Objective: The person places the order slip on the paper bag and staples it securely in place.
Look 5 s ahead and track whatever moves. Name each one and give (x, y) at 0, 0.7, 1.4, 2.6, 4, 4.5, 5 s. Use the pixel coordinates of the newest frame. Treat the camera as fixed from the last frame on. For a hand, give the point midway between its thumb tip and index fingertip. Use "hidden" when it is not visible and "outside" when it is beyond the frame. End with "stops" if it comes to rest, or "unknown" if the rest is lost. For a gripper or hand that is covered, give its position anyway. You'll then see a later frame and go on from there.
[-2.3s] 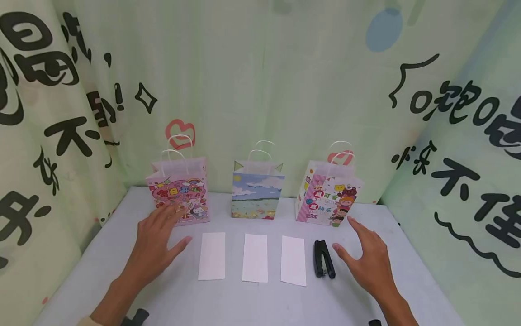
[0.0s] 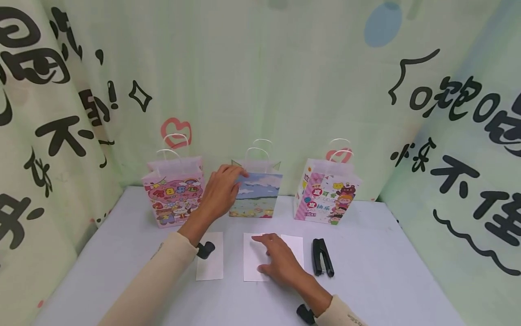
white paper order slip: (255, 256) (257, 256) (260, 223) (253, 197) (254, 190) stops
right hand: (262, 250) (265, 245) (267, 219) (262, 191) (320, 222) (322, 239) (320, 246)

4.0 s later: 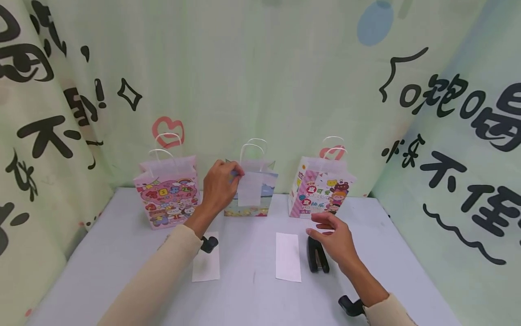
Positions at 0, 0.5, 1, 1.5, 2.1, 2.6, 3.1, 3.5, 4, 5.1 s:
black stapler: (317, 254) (317, 254) (315, 254) (315, 252) (305, 231) (288, 210) (275, 185) (266, 170) (257, 165) (252, 166)
right hand: (315, 219) (317, 236) (315, 243) (316, 248) (307, 226) (291, 210) (276, 186) (268, 172) (259, 168) (256, 171)

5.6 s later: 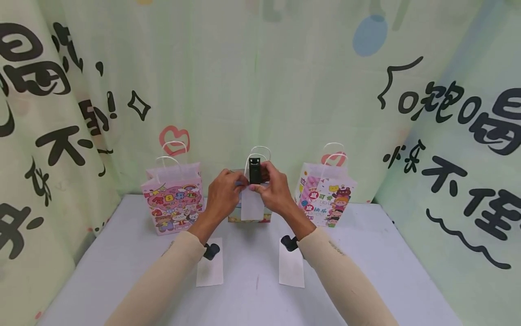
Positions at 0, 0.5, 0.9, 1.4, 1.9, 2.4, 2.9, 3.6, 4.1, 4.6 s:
white paper order slip: (210, 262) (210, 262) (210, 262) (210, 262) (210, 262) (210, 262) (210, 262) (210, 262) (212, 257) (210, 247)
black stapler: (256, 172) (275, 161) (280, 192) (270, 223) (256, 248) (254, 257) stops
left hand: (253, 184) (253, 183) (251, 181) (230, 190) (195, 195) (170, 190) stops
right hand: (259, 176) (275, 165) (285, 194) (274, 225) (261, 250) (259, 259) (241, 247) (218, 253) (219, 248) (216, 239)

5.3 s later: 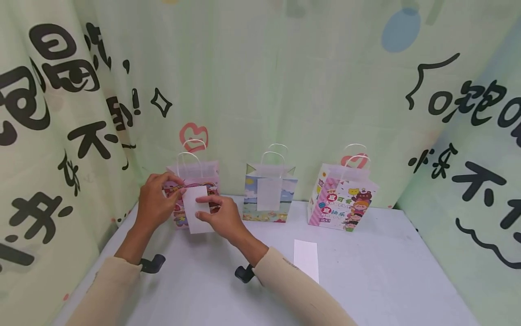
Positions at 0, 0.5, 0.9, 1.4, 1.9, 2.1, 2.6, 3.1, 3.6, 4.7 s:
white paper order slip: (198, 209) (191, 203) stops
black stapler: (272, 259) (272, 259) (272, 259) (272, 259) (272, 259) (272, 259) (268, 260) (252, 243) (229, 212) (187, 169)
right hand: (204, 206) (199, 199) (200, 199) (236, 219) (269, 244) (273, 252) (274, 263) (257, 244) (233, 213) (191, 174)

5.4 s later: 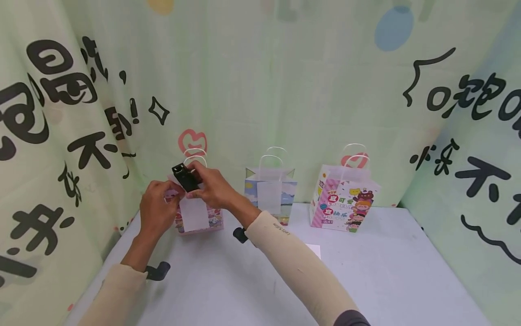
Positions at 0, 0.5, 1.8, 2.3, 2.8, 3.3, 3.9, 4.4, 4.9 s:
black stapler: (186, 177) (189, 175) (324, 223) (352, 246) (374, 269) (381, 280) stops
left hand: (190, 192) (190, 192) (187, 188) (211, 180) (263, 176) (306, 182) (335, 188) (346, 189) (347, 189)
right hand: (194, 183) (196, 178) (328, 224) (354, 244) (372, 264) (379, 276) (366, 264) (328, 260) (315, 265)

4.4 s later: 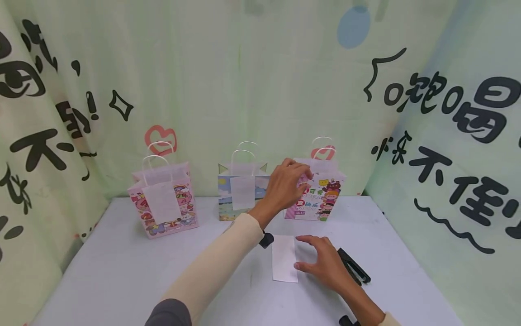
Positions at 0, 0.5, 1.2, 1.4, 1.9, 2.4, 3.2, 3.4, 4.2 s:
white paper order slip: (285, 259) (285, 259) (290, 253) (295, 243) (314, 209) (316, 196) (319, 193) (319, 192) (317, 187)
right hand: (301, 249) (289, 255) (300, 247) (304, 236) (326, 202) (328, 189) (327, 188) (328, 189) (348, 243)

